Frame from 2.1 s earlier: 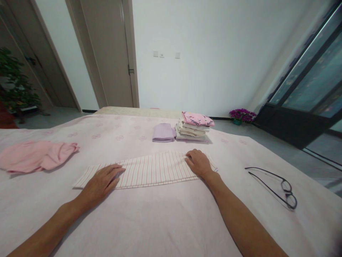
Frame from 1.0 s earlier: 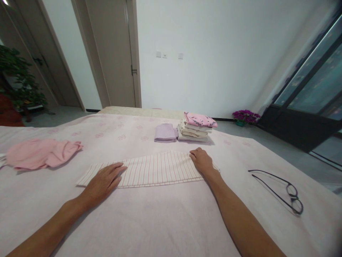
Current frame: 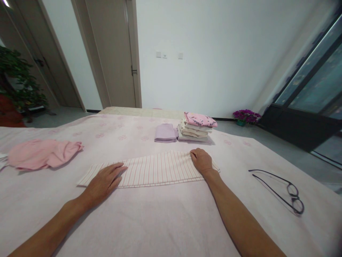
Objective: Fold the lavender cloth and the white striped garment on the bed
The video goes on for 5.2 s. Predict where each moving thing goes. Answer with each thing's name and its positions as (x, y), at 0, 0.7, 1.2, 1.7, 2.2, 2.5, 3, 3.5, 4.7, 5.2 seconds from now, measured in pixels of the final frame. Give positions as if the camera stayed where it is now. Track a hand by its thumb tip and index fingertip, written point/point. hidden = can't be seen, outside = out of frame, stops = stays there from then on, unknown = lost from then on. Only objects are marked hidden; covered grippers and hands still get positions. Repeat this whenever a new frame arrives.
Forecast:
left hand: (121, 177)/(127, 168) (120, 177)/(126, 168) (120, 176)/(125, 167) (119, 174)/(123, 166) (119, 174)/(123, 166) (119, 174)/(123, 166) (119, 175)/(123, 167) (119, 175)/(123, 167) (110, 170)/(113, 164) (104, 167)/(104, 161)

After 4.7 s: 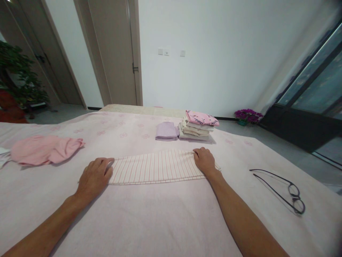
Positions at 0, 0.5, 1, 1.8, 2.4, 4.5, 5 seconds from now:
white striped garment: (157, 167) (157, 167) (157, 167) (157, 167) (157, 167) (155, 166) (147, 166)
left hand: (111, 167)/(114, 161) (105, 164)/(105, 158) unknown
right hand: (195, 153)/(194, 151) (195, 153)/(194, 151) (196, 153)/(194, 151) (196, 153)/(194, 151) (196, 153)/(194, 151) (196, 153)/(194, 151) (190, 154)/(186, 152)

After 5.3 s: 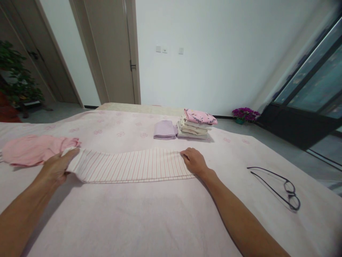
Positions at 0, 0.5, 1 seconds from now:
white striped garment: (145, 166) (155, 165) (162, 164)
right hand: (184, 156)/(181, 155) (179, 158)/(175, 156) (175, 154)/(171, 150)

